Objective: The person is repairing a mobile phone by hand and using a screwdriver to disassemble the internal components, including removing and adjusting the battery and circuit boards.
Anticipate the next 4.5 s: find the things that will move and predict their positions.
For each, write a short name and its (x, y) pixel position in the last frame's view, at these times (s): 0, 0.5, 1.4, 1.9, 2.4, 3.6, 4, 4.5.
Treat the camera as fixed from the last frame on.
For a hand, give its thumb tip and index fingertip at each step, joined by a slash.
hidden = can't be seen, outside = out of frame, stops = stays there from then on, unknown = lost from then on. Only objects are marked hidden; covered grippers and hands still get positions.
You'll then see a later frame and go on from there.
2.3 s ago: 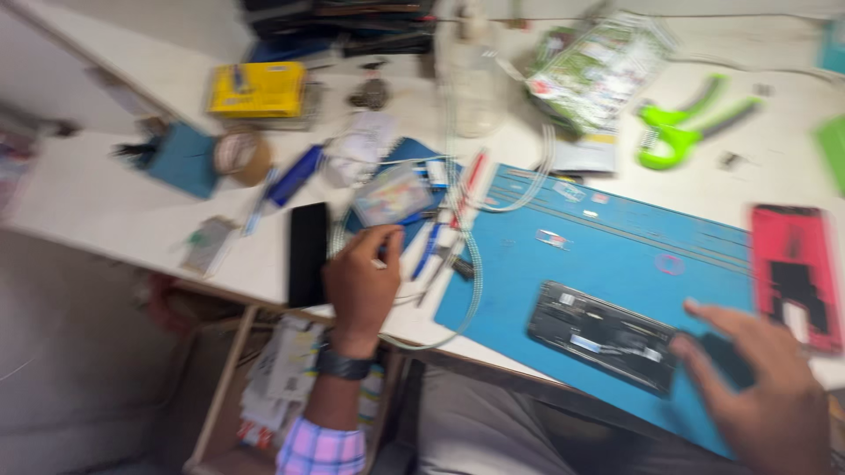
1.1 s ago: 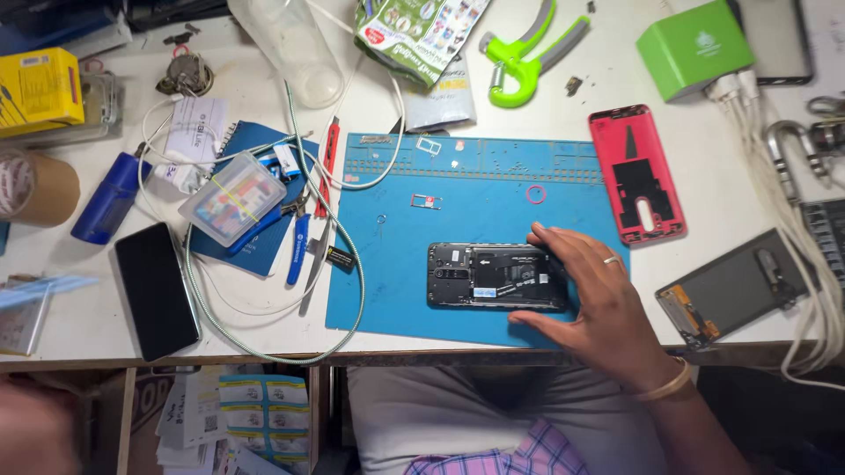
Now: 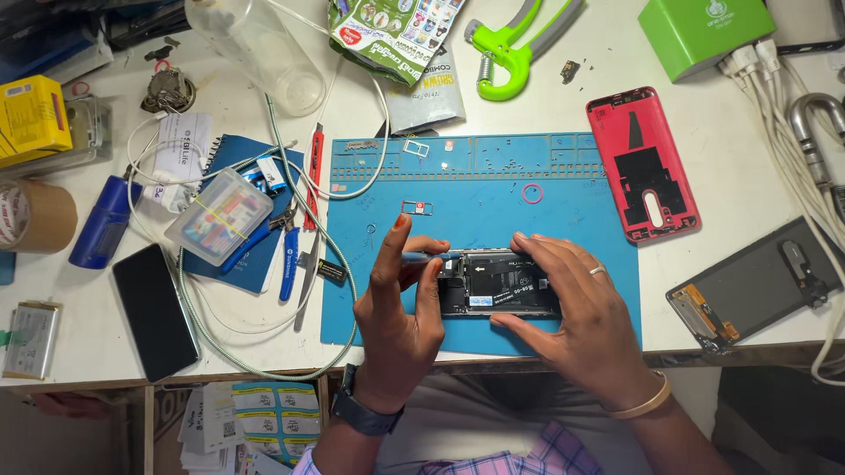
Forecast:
opened black smartphone: (496, 284) (501, 287) (505, 293) (488, 295) (484, 295) (478, 300) (477, 300) (505, 292)
light blue precision screwdriver: (433, 255) hidden hidden hidden hidden (397, 293) (401, 294) (429, 290)
small metal connector bracket: hidden hidden hidden hidden (470, 261) (468, 270) (512, 248) (568, 219)
left hand: (437, 268)/(404, 222) (446, 281)/(456, 262) (452, 255)/(439, 257) (452, 260)/(439, 259) (458, 262)/(434, 268) (413, 268)/(373, 269) (416, 273)/(377, 270) (412, 276)/(398, 271)
right hand: (495, 323)/(521, 239) (497, 324)/(525, 241) (521, 302)/(537, 239) (491, 279)/(485, 259) (486, 274)/(486, 261) (488, 284)/(472, 263) (484, 273)/(486, 262) (571, 228)/(575, 213)

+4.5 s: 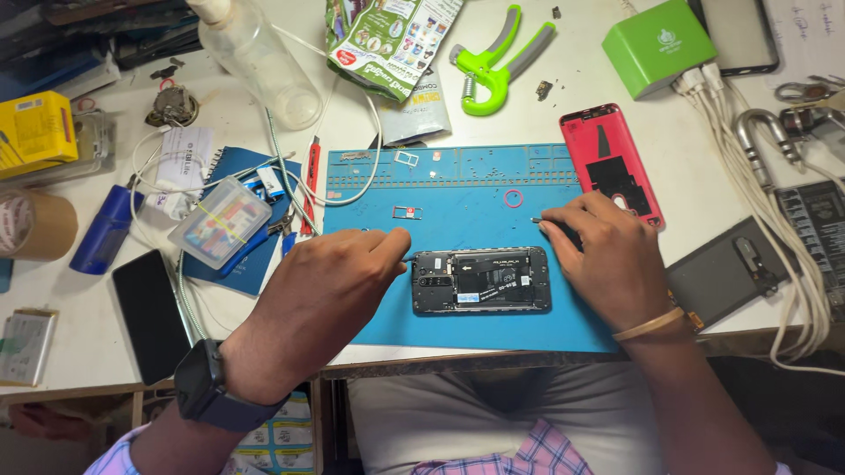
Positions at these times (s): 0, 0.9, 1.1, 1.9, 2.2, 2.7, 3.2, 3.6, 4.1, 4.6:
opened black smartphone: (482, 281) (459, 293) (459, 294) (457, 292) (461, 293) (460, 290) (458, 294) (477, 286) stops
small metal connector bracket: (539, 219) (524, 250) stops
left hand: (397, 269)/(384, 263) (400, 252)/(382, 251) (400, 251)/(380, 251) (408, 263)/(380, 255) (408, 265)/(381, 253) (407, 262)/(376, 259) (423, 270)/(375, 279) (404, 272)/(365, 280) (408, 280)/(376, 282) (399, 272)/(389, 277)
right hand: (543, 229)/(546, 215) (447, 319)/(450, 274) (449, 316)/(451, 271) (463, 294)/(461, 268) (463, 288)/(460, 263) (462, 290)/(458, 267) (454, 287)/(453, 267) (519, 242)/(515, 227) (545, 232)/(541, 216) (522, 244)/(513, 215)

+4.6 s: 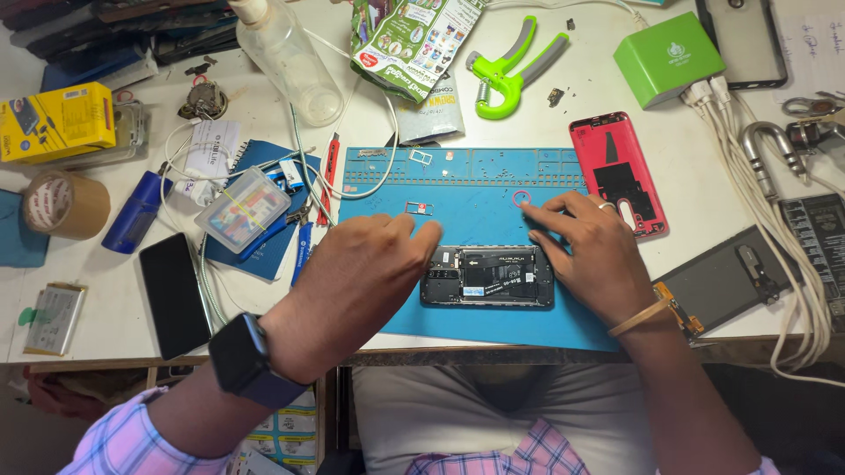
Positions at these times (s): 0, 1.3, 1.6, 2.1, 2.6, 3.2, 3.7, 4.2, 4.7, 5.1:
left hand: (412, 256)/(402, 260) (420, 257)/(394, 259) (426, 262)/(402, 260) (438, 264)/(399, 266) (437, 276)/(407, 272) (411, 293)/(424, 277) (418, 277)/(422, 267) (427, 265)/(414, 265) (428, 263)/(422, 260) (440, 261)/(422, 263)
right hand: (532, 237)/(524, 208) (480, 288)/(476, 273) (475, 285)/(474, 272) (478, 276)/(479, 263) (485, 281)/(488, 271) (486, 283)/(488, 272) (485, 312)/(493, 260) (531, 315)/(564, 229) (530, 315)/(572, 232) (531, 316)/(570, 233)

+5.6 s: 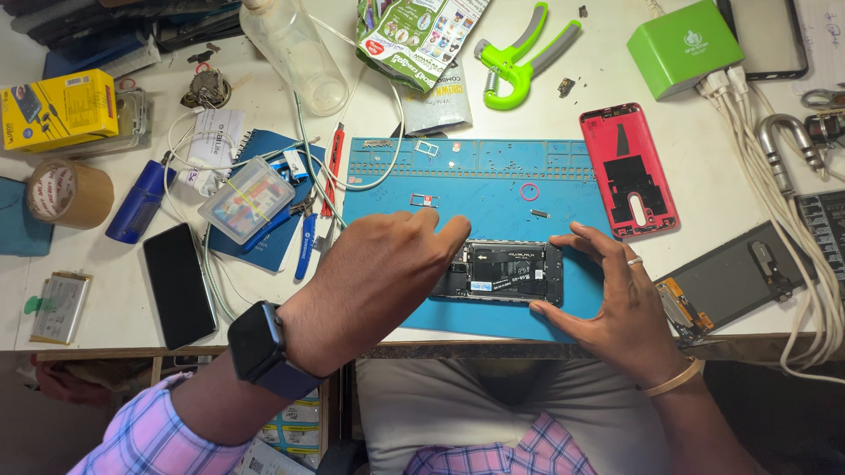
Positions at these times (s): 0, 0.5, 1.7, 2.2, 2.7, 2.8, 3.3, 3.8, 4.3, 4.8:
light blue precision screwdriver: hidden hidden (430, 275) (393, 281) hidden hidden hidden hidden hidden hidden
left hand: (430, 251)/(427, 251) (441, 255)/(422, 260) (441, 276)/(408, 279) (400, 286)/(367, 291) (409, 291)/(399, 292) (409, 289)/(406, 291) (413, 277)/(396, 277) (427, 274)/(392, 281) (420, 276)/(397, 278) (420, 278)/(402, 280)
right hand: (534, 309)/(576, 226) (535, 309)/(575, 226) (489, 292)/(492, 267) (535, 233)/(524, 214) (542, 282)/(558, 220) (543, 303)/(572, 218) stops

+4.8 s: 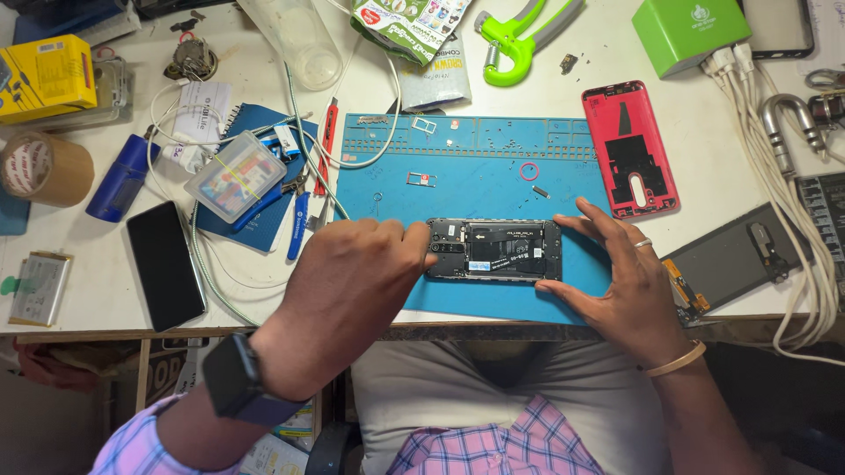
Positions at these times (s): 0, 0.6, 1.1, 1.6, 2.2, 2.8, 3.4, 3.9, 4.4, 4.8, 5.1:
light blue precision screwdriver: hidden hidden (431, 276) (397, 274) hidden hidden hidden hidden hidden hidden (421, 282)
left hand: (421, 258)/(402, 259) (416, 263)/(398, 264) (447, 281)/(406, 282) (410, 280)/(374, 285) (406, 291)/(388, 290) (426, 278)/(393, 286) (418, 277)/(395, 283) (403, 276)/(397, 273) (406, 278)/(392, 272) (418, 277)/(393, 276) (436, 286)/(390, 294)
right hand: (539, 289)/(582, 200) (541, 291)/(583, 203) (494, 303)/(497, 264) (543, 290)/(570, 213) (541, 291)/(574, 211) (543, 290)/(578, 211) (542, 291)/(579, 211) (542, 290)/(580, 211) (541, 291)/(577, 212) (542, 293)/(569, 219) (508, 307)/(511, 266)

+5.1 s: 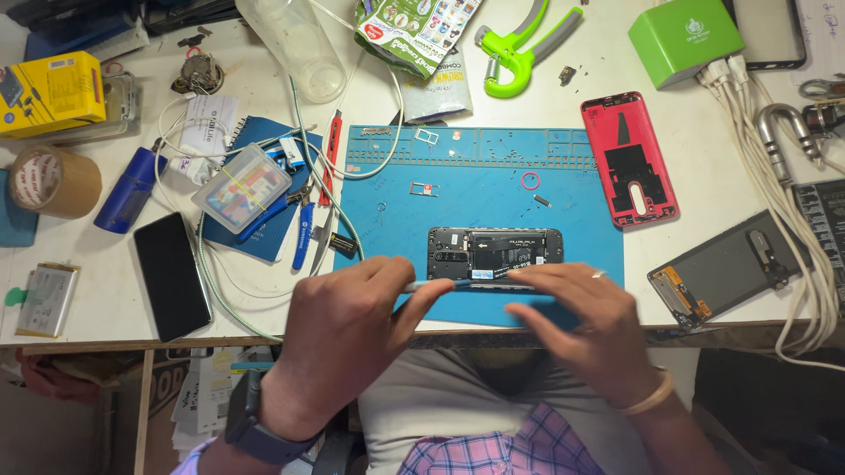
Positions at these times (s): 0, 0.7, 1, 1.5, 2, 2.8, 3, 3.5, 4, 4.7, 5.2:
light blue precision screwdriver: (430, 285) (441, 286) (445, 283) hidden hidden hidden hidden hidden hidden hidden (464, 280)
left hand: (445, 289)/(399, 297) (447, 298)/(411, 303) (451, 297)/(412, 302) (446, 312)/(445, 313) (455, 319)/(453, 322) (449, 288)/(448, 291) (458, 291)/(446, 291) (474, 287)/(438, 301) (468, 289)/(442, 294) (456, 288)/(446, 292) (472, 287)/(428, 297)
right hand: (514, 311)/(517, 270) (529, 215)/(520, 199) (540, 232)/(539, 211) (547, 302)/(573, 212) (547, 301)/(578, 212) (546, 299)/(579, 212) (545, 299)/(578, 212) (546, 300)/(578, 213) (545, 300)/(578, 213) (545, 299)/(575, 213) (512, 303)/(516, 268)

